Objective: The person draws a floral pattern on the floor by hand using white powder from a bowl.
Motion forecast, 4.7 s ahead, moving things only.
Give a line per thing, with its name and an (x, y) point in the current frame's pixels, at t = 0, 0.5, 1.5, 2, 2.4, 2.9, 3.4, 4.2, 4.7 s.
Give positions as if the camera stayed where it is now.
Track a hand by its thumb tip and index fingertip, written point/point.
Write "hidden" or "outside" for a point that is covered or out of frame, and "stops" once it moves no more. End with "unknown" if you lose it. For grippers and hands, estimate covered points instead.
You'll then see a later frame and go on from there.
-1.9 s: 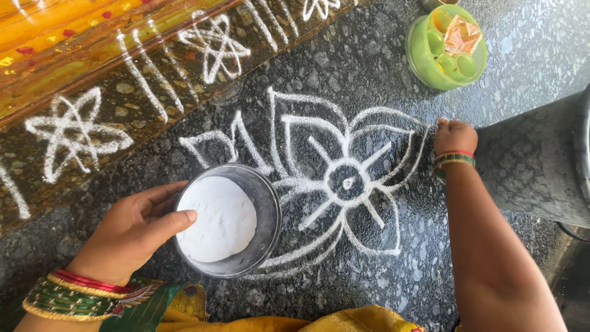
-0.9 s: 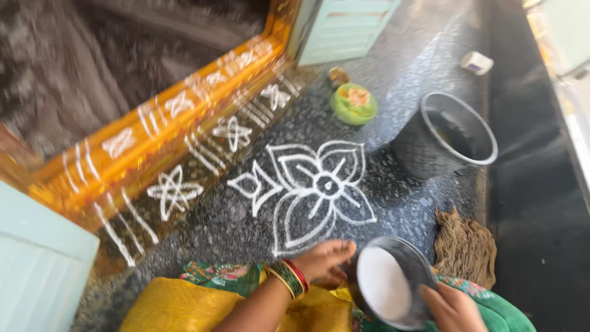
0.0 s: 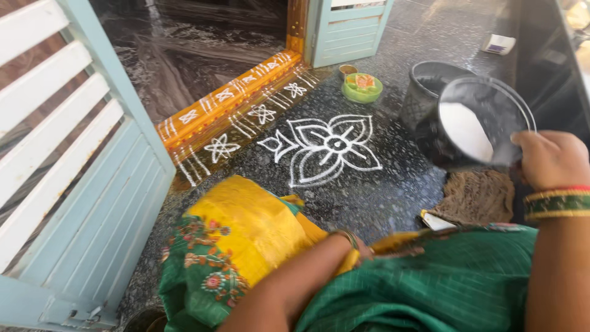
small black bowl of white powder: (476, 124) (437, 198) (368, 275) (353, 212) (292, 149) (306, 157) (316, 171) (330, 204) (321, 186)
left hand: (392, 205)/(377, 207) (379, 287)/(362, 279) (361, 280)/(356, 269) (351, 225)/(341, 207) (298, 171)/(264, 160) (306, 173)/(278, 169) (313, 184)/(288, 173) (329, 217)/(319, 206) (319, 196)/(293, 184)
right hand: (523, 137)/(513, 151) (468, 211)/(466, 212) (369, 292)/(376, 285) (392, 218)/(389, 223) (352, 191)/(353, 194) (369, 223)/(373, 229) (409, 233)/(411, 240) (343, 207)/(340, 206) (386, 164)/(389, 167)

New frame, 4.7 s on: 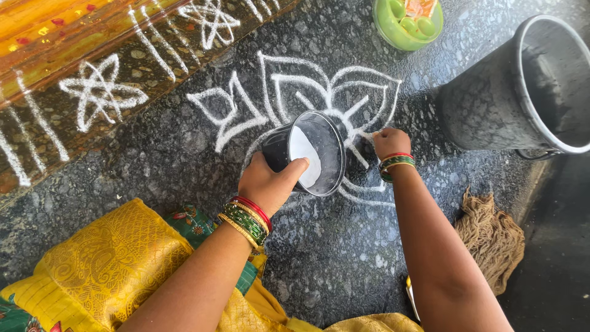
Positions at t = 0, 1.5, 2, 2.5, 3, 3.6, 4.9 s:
small black bowl of white powder: (306, 153) (324, 160) (305, 137) (305, 140) (304, 141) (312, 147) (307, 140)
left hand: (304, 161)/(279, 156) (325, 175)/(306, 169) (308, 151)/(276, 148) (308, 152)/(280, 150) (307, 153)/(279, 149) (315, 159)/(290, 155) (310, 151)/(282, 148)
right hand: (375, 134)/(378, 137) (322, 182)/(330, 185) (336, 217)/(334, 214) (345, 192)/(348, 194) (348, 201)/(356, 216) (375, 190)/(380, 211) (322, 228)/(326, 230)

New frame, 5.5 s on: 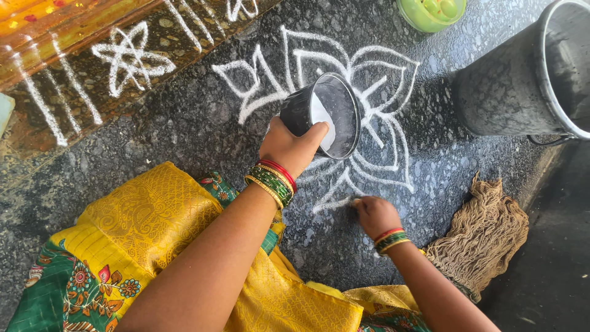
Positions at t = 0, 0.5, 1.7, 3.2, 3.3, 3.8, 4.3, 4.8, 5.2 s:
small black bowl of white powder: (322, 115) (330, 129) (332, 121) (335, 126) (340, 135) (344, 154) (325, 129) (320, 131) (323, 134)
left hand: (324, 126)/(297, 124) (333, 137)/(299, 131) (336, 131)/(309, 128) (339, 134)/(312, 131) (342, 142)/(331, 140) (342, 159)/(333, 160) (320, 136)/(298, 135) (318, 135)/(302, 129) (320, 140)/(299, 133)
right hand: (355, 198)/(358, 204) (396, 169)/(393, 187) (351, 196)/(349, 204) (395, 166)/(392, 189) (383, 157)/(377, 156) (348, 163)/(347, 165) (404, 124)/(400, 128) (412, 144)/(413, 156) (407, 120)/(408, 131)

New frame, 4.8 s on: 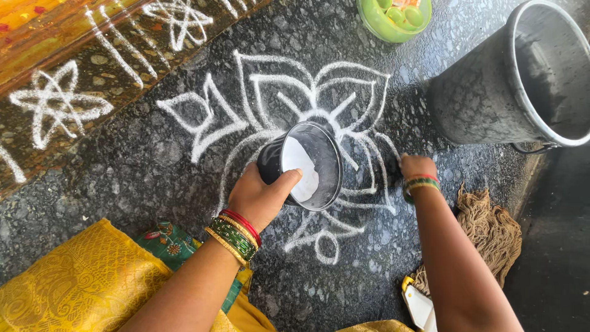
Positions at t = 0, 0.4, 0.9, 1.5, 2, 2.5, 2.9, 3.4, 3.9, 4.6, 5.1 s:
small black bowl of white powder: (301, 166) (304, 168) (300, 182) (301, 182) (309, 185) (309, 186) (307, 182) (310, 186) (301, 183) (296, 195) (314, 212)
left hand: (298, 172)/(283, 164) (301, 177)/(280, 167) (297, 190)/(275, 188) (299, 190)/(275, 186) (305, 195)/(280, 190) (306, 194)/(278, 190) (305, 190)/(277, 187) (306, 192)/(281, 190) (296, 190)/(281, 178) (295, 200)/(269, 200) (312, 215)/(282, 210)
right hand: (404, 155)/(408, 167) (397, 133)/(399, 144) (400, 101)/(396, 106) (383, 117)/(380, 122) (317, 201)/(316, 203) (343, 179)/(339, 177) (405, 159)/(405, 162) (404, 129)/(409, 141) (398, 92)/(404, 100) (310, 211)/(312, 208) (343, 212)/(336, 213)

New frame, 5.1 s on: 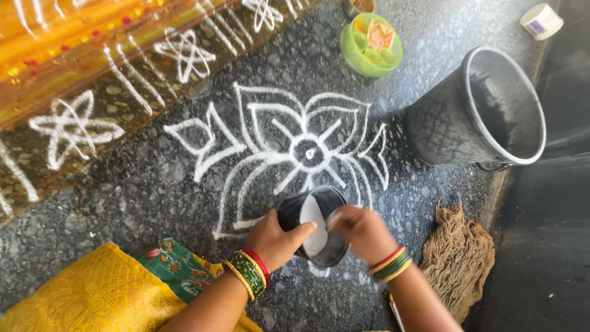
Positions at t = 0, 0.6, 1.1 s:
small black bowl of white powder: (313, 224) (314, 209) (308, 211)
left hand: (312, 227)/(282, 221) (311, 212)/(288, 205) (305, 216)/(282, 205)
right hand: (340, 224)/(334, 225) (389, 137)/(392, 139) (414, 134)/(418, 141)

